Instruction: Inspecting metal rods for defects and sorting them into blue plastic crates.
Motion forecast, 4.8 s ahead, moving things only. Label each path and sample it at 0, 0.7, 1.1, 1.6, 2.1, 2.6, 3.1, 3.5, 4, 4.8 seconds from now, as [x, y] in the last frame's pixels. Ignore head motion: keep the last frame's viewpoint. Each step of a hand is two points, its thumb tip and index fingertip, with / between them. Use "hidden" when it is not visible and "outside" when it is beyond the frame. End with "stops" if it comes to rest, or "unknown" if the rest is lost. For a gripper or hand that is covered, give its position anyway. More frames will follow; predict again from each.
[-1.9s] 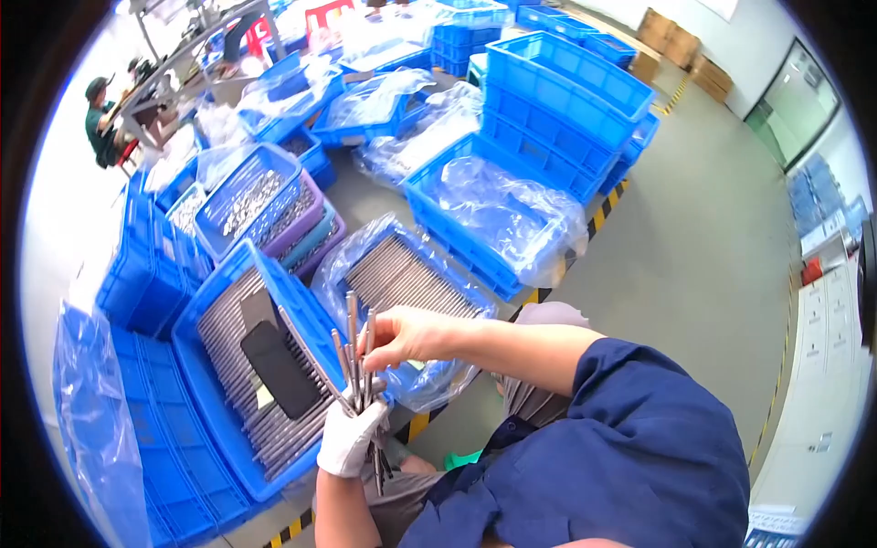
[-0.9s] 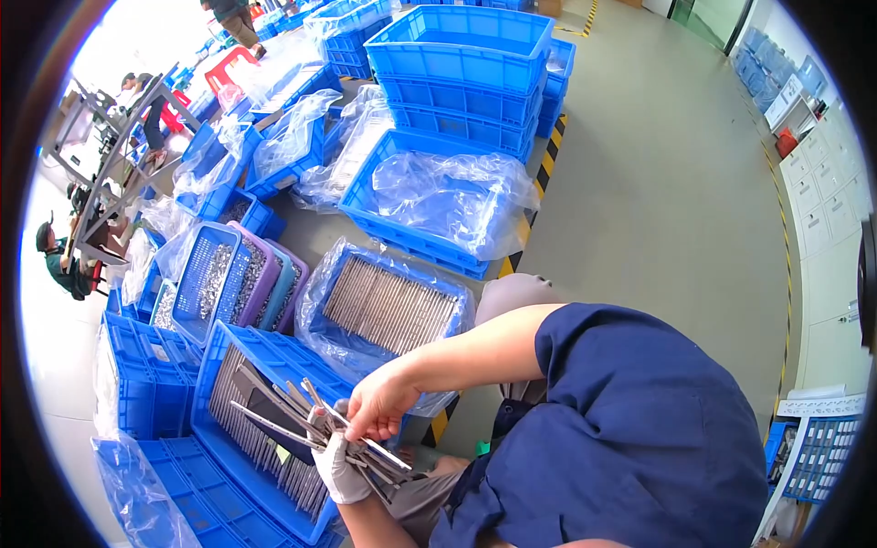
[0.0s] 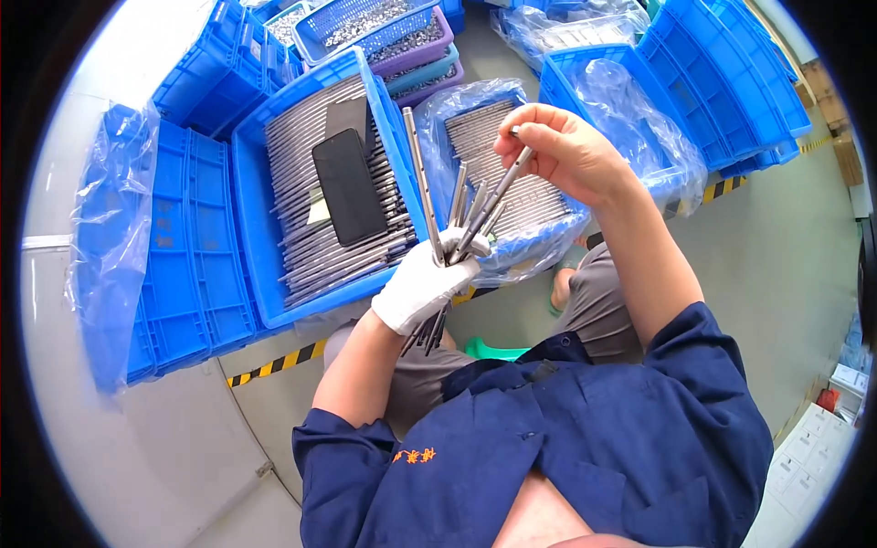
bundle of metal rods: [444, 247] [443, 249] [446, 249] [444, 251] [421, 238] [374, 226] [487, 277] [483, 281] [473, 272] [424, 244]
single metal rod: [496, 197] [484, 204] [490, 195] [484, 179] [479, 268] [419, 280] hidden hidden hidden hidden
single metal rod: hidden hidden hidden hidden hidden hidden [509, 218] [505, 219] [494, 201] [473, 241]
left hand: [474, 270]/[483, 256] [478, 267]/[488, 252] [480, 263]/[483, 249] [481, 258]/[479, 247] [453, 232]/[449, 197] [396, 210]/[377, 178] [500, 298]/[519, 287] [500, 285]/[512, 271] [498, 276]/[509, 258] [448, 210]/[453, 189]
right hand: [526, 124]/[507, 128] [518, 142]/[507, 138] [491, 197]/[480, 189] [460, 217]/[456, 213] [461, 233]/[460, 245] [464, 386]/[465, 385] [527, 137]/[514, 139] [521, 161]/[516, 159] [489, 206]/[485, 202] [463, 212]/[461, 230]

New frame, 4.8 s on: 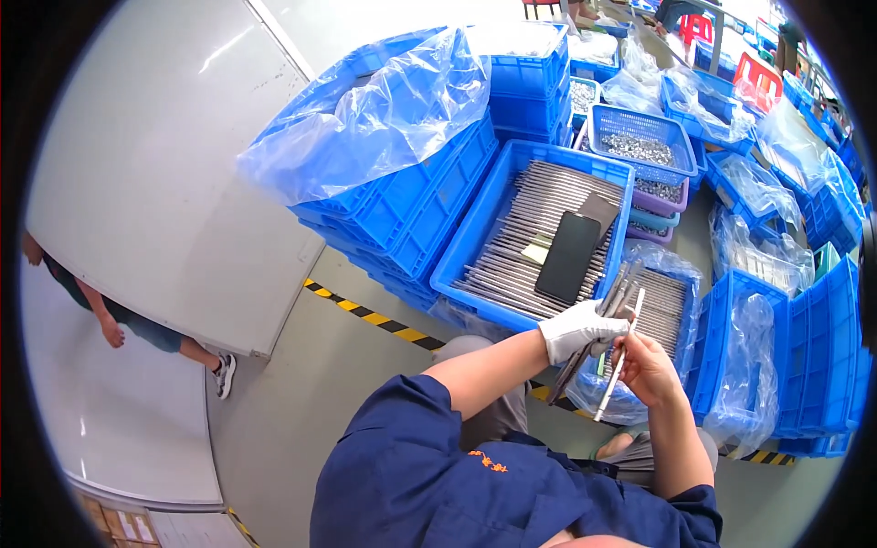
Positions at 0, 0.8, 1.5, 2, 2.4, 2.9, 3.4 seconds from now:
bundle of metal rods: [593, 333] [542, 279] [656, 290] [667, 269] [485, 227] [259, 127] [299, 82]
left hand: [629, 325]/[634, 315] [539, 238]/[545, 241] [685, 306]/[680, 292] [671, 313]/[660, 294] [522, 287]/[520, 274] [280, 137]/[287, 124] [313, 94]/[310, 94]
right hand: [630, 334]/[619, 343] [588, 387]/[582, 387] [680, 306]/[663, 290] [670, 298]/[657, 290] [677, 310]/[668, 309] [697, 346]/[693, 344] [679, 319]/[674, 315]

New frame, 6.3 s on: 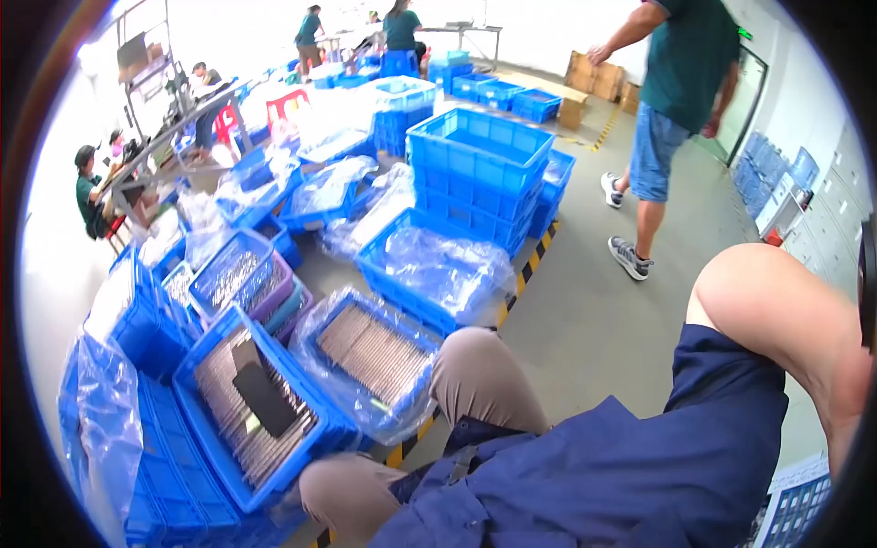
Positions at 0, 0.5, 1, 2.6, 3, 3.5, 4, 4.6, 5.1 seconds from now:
bundle of metal rods: hidden hidden hidden hidden hidden hidden hidden [347, 334] [364, 351]

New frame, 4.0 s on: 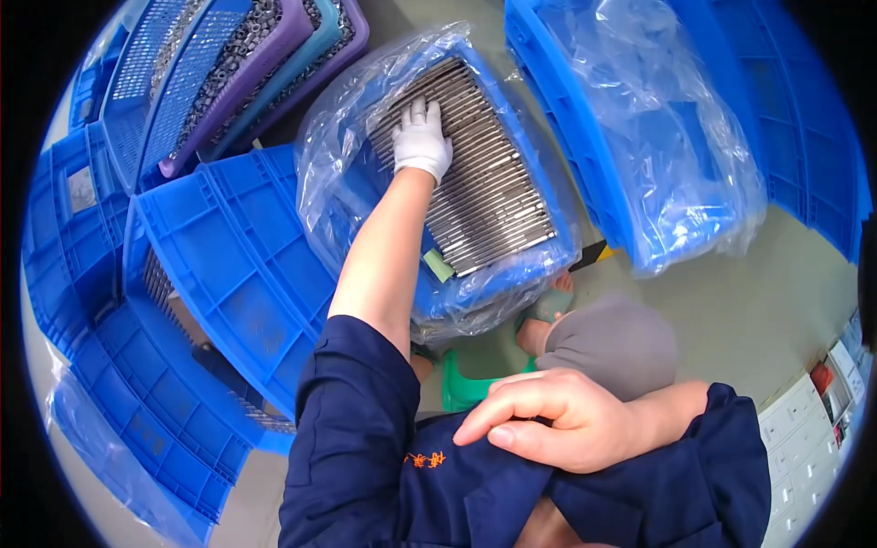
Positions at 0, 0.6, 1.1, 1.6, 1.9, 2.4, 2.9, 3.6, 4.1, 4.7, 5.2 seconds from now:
bundle of metal rods: hidden [424, 108] [446, 146] [491, 182] [500, 285] [406, 503] [473, 509] [414, 508] [357, 435] [368, 443] [355, 455]
single metal rod: hidden hidden hidden hidden hidden hidden hidden hidden hidden [439, 478] [424, 468]
left hand: [443, 137]/[430, 101] [448, 141]/[437, 111] [460, 147]/[457, 142] [505, 164]/[506, 171] [474, 220]/[478, 223] [364, 529]/[383, 528] [318, 452]/[349, 479] [439, 527]/[475, 504] [405, 462]/[416, 429] [413, 485]/[424, 462] [403, 474]/[416, 457]
right hand: [494, 438]/[462, 436] [486, 379]/[451, 385] [482, 404]/[451, 409] [492, 511]/[463, 510] [462, 476]/[439, 471] [478, 514]/[448, 492] [483, 541]/[493, 534] [391, 504]/[394, 485] [465, 393]/[419, 357] [416, 429]/[382, 392] [554, 538]/[504, 523]

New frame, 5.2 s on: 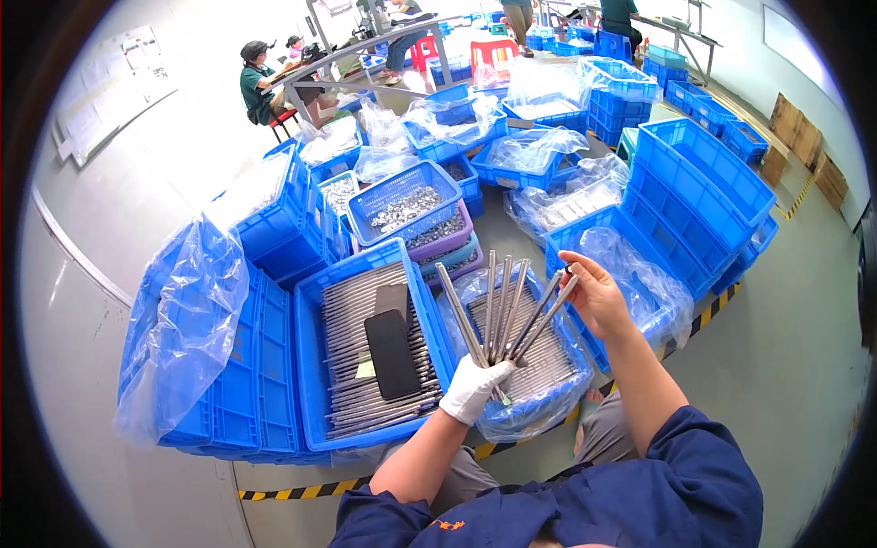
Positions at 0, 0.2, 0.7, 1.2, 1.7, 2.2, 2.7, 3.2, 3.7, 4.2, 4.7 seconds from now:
bundle of metal rods: [492, 338] [491, 339] [493, 336] [488, 339] [481, 334] [480, 333] [482, 339] [457, 332] [480, 341] stops
single metal rod: [544, 319] [543, 319] [538, 319] [547, 326] [535, 304] [545, 291] [519, 382] hidden hidden hidden hidden
single metal rod: [533, 316] [532, 316] [527, 312] [535, 322] [515, 304] [510, 299] [522, 308] [506, 307] [541, 326] [549, 307] [552, 303]
left hand: [512, 363]/[519, 360] [512, 362]/[519, 360] [510, 362]/[516, 358] [509, 367]/[513, 363] [500, 356]/[503, 348] [500, 352]/[503, 343] [501, 354]/[510, 347] [478, 350]/[481, 341] [505, 365]/[504, 355] [500, 356]/[501, 348] [502, 356]/[504, 348]
right hand: [577, 265]/[561, 256] [582, 264]/[564, 255] [565, 279]/[563, 260] [563, 320]/[553, 307] [512, 342]/[509, 335] [519, 329]/[517, 326] [511, 369]/[510, 378] [533, 364]/[529, 363] [575, 297]/[571, 288] [527, 330]/[524, 321] [537, 331]/[531, 332]

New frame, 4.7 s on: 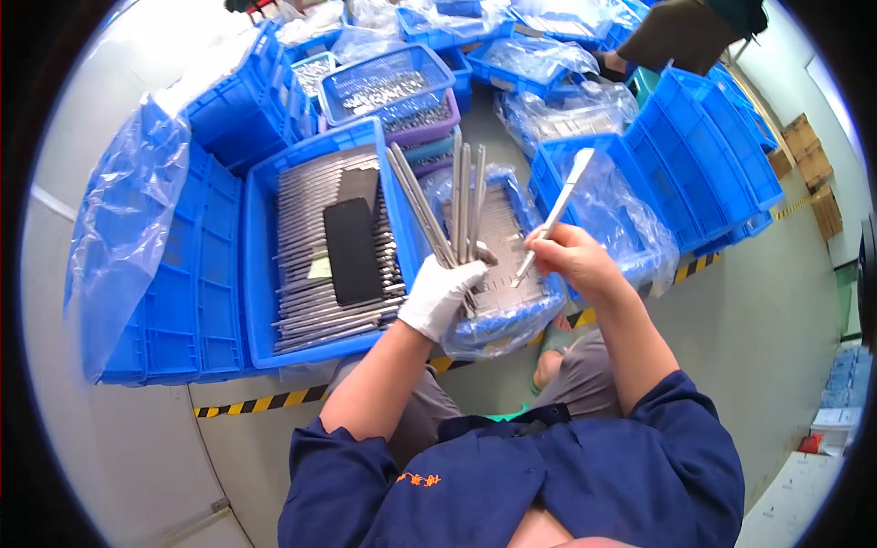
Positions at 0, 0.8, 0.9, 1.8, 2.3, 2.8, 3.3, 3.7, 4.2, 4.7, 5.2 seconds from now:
bundle of metal rods: [455, 240] [449, 246] [463, 246] [485, 273] [484, 272] [478, 270] [469, 261] [455, 251] [457, 253] [454, 249] [480, 268]
single metal rod: hidden hidden hidden [530, 262] [526, 267] [517, 257] [545, 224] [555, 213] [485, 303] hidden hidden
left hand: [486, 268]/[489, 258] [478, 269]/[480, 240] [487, 281]/[490, 251] [508, 311]/[513, 291] [505, 310]/[514, 294] [500, 298]/[503, 292] [495, 278]/[497, 275] [481, 264]/[485, 254] [486, 271]/[487, 248] [482, 263]/[483, 237] [509, 285]/[503, 294]
right hand: [531, 244]/[523, 244] [520, 352]/[508, 347] [533, 274]/[525, 271] [560, 230]/[552, 221] [550, 242]/[544, 230] [512, 258]/[507, 250] [533, 233]/[523, 228] [547, 220]/[534, 227] [486, 320]/[479, 329] [537, 238]/[521, 238] [543, 233]/[531, 230]

